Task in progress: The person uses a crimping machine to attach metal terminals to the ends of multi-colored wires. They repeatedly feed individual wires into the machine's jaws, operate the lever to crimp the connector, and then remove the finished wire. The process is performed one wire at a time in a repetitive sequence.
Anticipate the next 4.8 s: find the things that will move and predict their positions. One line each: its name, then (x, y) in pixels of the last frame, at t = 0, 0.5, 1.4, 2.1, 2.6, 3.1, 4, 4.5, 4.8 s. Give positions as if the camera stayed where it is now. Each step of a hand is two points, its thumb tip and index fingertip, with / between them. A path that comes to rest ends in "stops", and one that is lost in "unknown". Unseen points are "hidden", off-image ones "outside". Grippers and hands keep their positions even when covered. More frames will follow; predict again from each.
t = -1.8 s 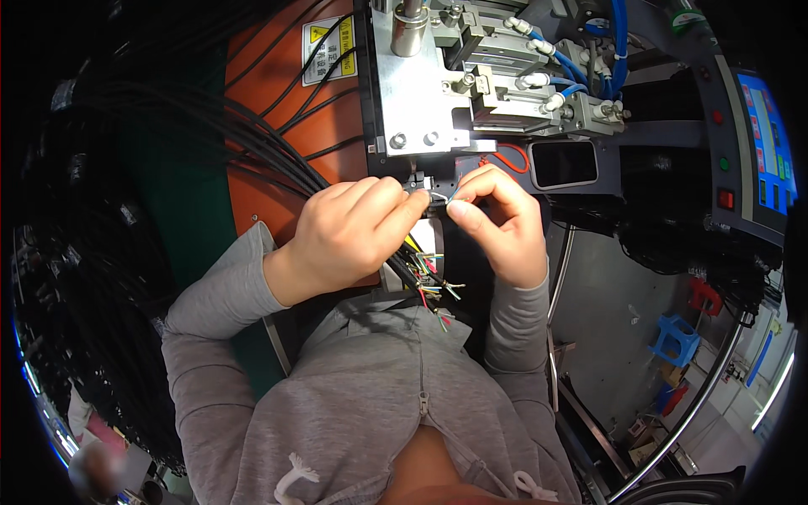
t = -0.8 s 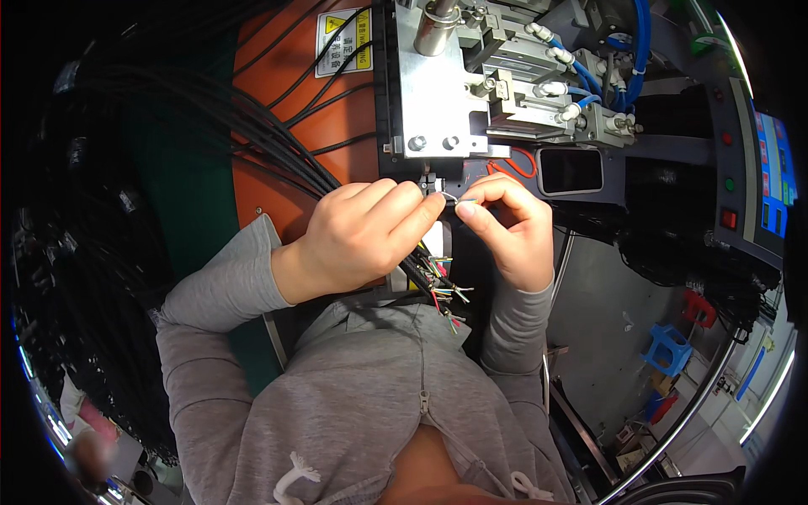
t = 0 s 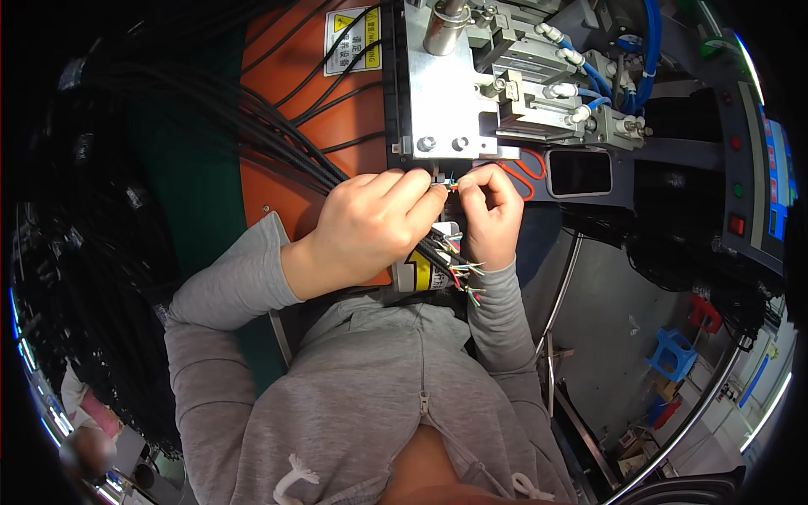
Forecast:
bundle of black cables: (316, 170) (306, 181) (303, 155) (309, 146) (311, 163) (303, 164) (311, 175) (309, 156) (306, 160)
black cable with colored wires: hidden hidden hidden (421, 228) (463, 214) (452, 198) (445, 183) (439, 180) hidden
left hand: (424, 207)/(448, 187) (413, 213)/(444, 189) (404, 204)/(424, 186) (401, 217)/(427, 188) (443, 224)/(448, 205) (425, 220)/(429, 209) (417, 209)/(446, 185) (420, 203)/(435, 184) (394, 200)/(407, 179)
right hand: (456, 190)/(461, 190) (455, 188)/(460, 182) (457, 177)/(465, 176) (439, 247)/(435, 229) (459, 211)/(483, 201) (454, 195)/(471, 196) (461, 185)/(463, 188) (455, 181)/(461, 174) (461, 186)/(469, 172)

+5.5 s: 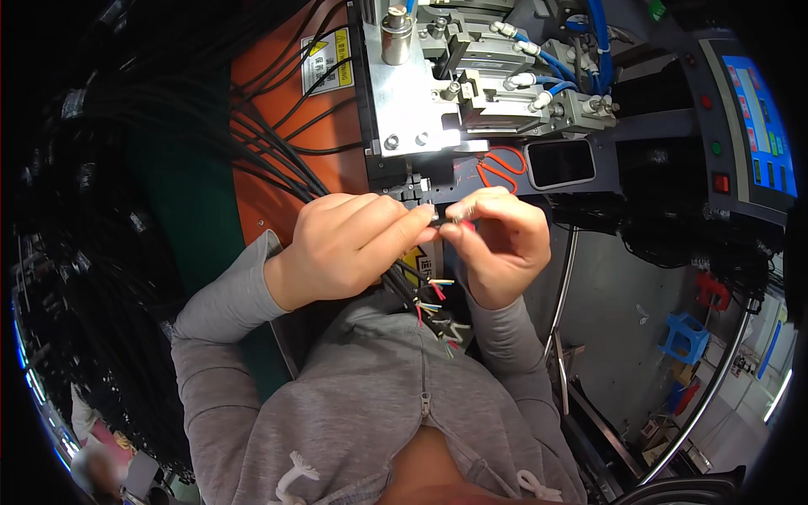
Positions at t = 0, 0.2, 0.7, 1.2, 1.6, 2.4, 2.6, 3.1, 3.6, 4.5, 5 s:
bundle of black cables: (293, 179) (290, 180) (292, 171) (294, 196) (296, 181) (288, 179) (297, 174) (289, 178) (296, 176) (302, 184) (293, 174)
black cable with colored wires: (441, 220) (430, 207) (429, 195) (426, 186) (425, 185) hidden hidden hidden hidden hidden hidden
black cable with colored wires: hidden hidden hidden hidden hidden hidden (437, 224) (428, 208) (428, 201) (426, 186) (414, 187)
left hand: (414, 237)/(422, 211) (417, 225)/(415, 201) (401, 216)/(408, 197) (398, 213)/(425, 189) (401, 210)/(422, 187) (381, 209)/(389, 187) (398, 229)/(422, 200) (415, 225)/(409, 207) (404, 220)/(409, 203) (399, 207)/(424, 187) (388, 209)/(403, 192)
right hand: (438, 232)/(470, 206) (429, 205)/(441, 191) (443, 211)/(448, 207) (440, 192)/(444, 193) (450, 176)/(450, 180) (422, 235)/(415, 215) (438, 238)/(450, 221) (423, 210)/(438, 198) (436, 214)/(447, 208) (437, 184)/(439, 188) (438, 185)/(445, 179)

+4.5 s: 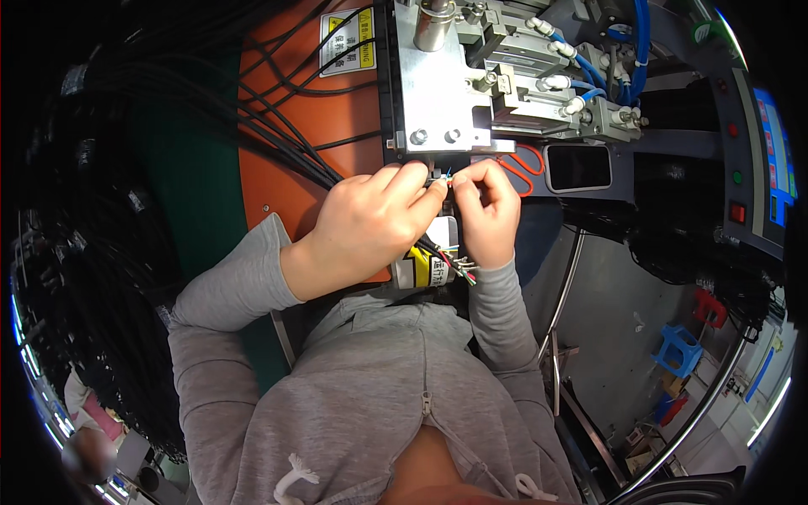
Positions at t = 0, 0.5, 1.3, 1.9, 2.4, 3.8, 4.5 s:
black cable with colored wires: hidden hidden (463, 206) (443, 199) (451, 193) (437, 175) hidden
left hand: (415, 200)/(443, 181) (403, 201)/(421, 185) (438, 227)/(448, 203) (420, 221)/(417, 212) (418, 212)/(434, 193) (416, 202)/(437, 182) (417, 212)/(429, 189)
right hand: (454, 178)/(456, 182) (456, 179)/(464, 173) (453, 214)/(490, 201) (452, 204)/(466, 203) (457, 207)/(470, 208) (454, 177)/(456, 176) (455, 243)/(451, 230)

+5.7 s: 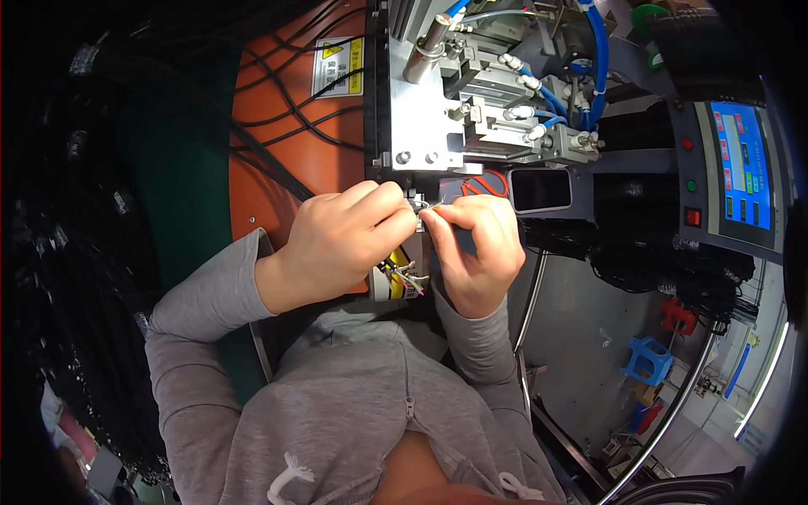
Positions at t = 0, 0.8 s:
bundle of black cables: (284, 179) (293, 196)
left hand: (394, 224)/(398, 217) (395, 226)/(419, 201)

